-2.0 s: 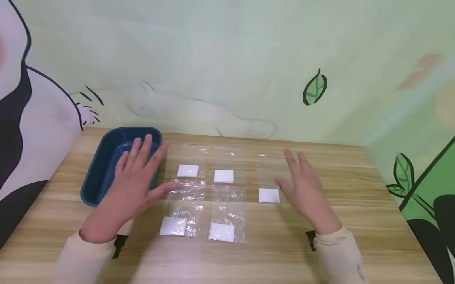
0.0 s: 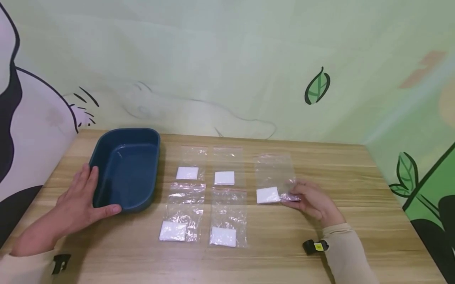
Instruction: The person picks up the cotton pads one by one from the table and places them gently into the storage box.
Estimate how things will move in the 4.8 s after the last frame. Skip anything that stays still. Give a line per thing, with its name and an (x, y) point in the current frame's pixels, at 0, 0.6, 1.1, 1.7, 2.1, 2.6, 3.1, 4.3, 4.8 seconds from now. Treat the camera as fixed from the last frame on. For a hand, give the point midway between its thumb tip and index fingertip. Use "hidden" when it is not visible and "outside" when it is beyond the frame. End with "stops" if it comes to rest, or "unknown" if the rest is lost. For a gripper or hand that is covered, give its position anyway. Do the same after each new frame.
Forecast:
clear zip bag with white cotton pad: (276, 180) (276, 176) (275, 171) (272, 166) (266, 165) (265, 163) (252, 154) (169, 156) (134, 161)
right hand: (279, 185) (284, 176) (285, 172) (284, 166) (276, 164) (275, 163) (263, 156) (186, 149) (151, 157)

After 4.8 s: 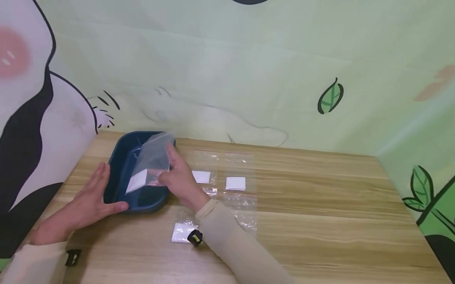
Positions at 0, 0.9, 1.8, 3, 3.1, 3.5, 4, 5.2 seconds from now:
clear zip bag with white cotton pad: (151, 163) (142, 171) (140, 170) (147, 173) stops
right hand: (167, 159) (152, 163) (154, 161) (176, 158) (190, 157) (239, 162) (249, 170) (251, 171)

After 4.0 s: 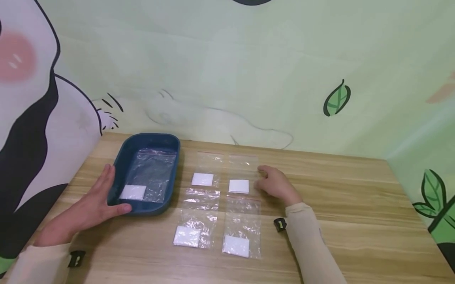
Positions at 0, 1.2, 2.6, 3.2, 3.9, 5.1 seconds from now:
clear zip bag with white cotton pad: (243, 175) (247, 174) (252, 163) (237, 161) (241, 171) (200, 157)
right hand: (252, 172) (254, 174) (255, 156) (247, 154) (245, 164) (211, 148)

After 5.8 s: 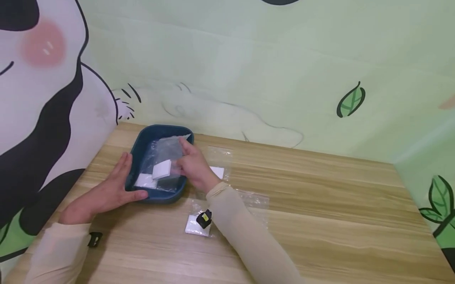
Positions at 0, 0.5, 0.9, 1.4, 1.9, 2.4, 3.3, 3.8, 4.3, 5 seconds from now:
clear zip bag with white cotton pad: (171, 158) (163, 163) stops
clear zip bag with white cotton pad: (252, 210) (252, 210) (252, 210) (252, 210) (252, 210) (252, 210) (252, 210) (257, 212) (254, 219) (254, 219)
right hand: (179, 150) (168, 155) (162, 158) (163, 159) (166, 157) (186, 158) (260, 192) (260, 190) (262, 195) (263, 198)

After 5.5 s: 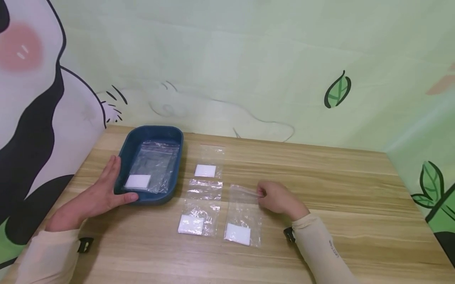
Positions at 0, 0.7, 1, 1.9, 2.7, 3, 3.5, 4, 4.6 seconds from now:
clear zip bag with white cotton pad: (244, 215) (246, 197) (242, 192) (245, 188) (241, 178) (241, 174) (229, 165) (210, 158) (186, 150)
right hand: (256, 194) (254, 174) (250, 167) (243, 183) (240, 179) (241, 173) (230, 165) (213, 157) (189, 151)

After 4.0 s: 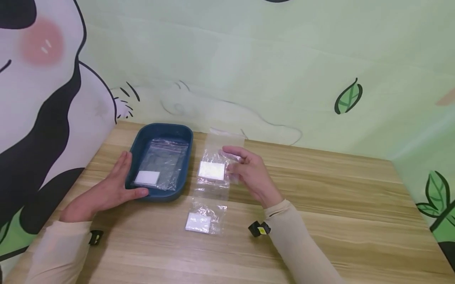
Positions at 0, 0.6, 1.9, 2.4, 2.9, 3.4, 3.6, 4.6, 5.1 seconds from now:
clear zip bag with white cotton pad: (221, 158) (197, 149) (160, 164) stops
right hand: (223, 157) (199, 150) (157, 159) (157, 160) (157, 160) (161, 155) (165, 156) (219, 193) (220, 197)

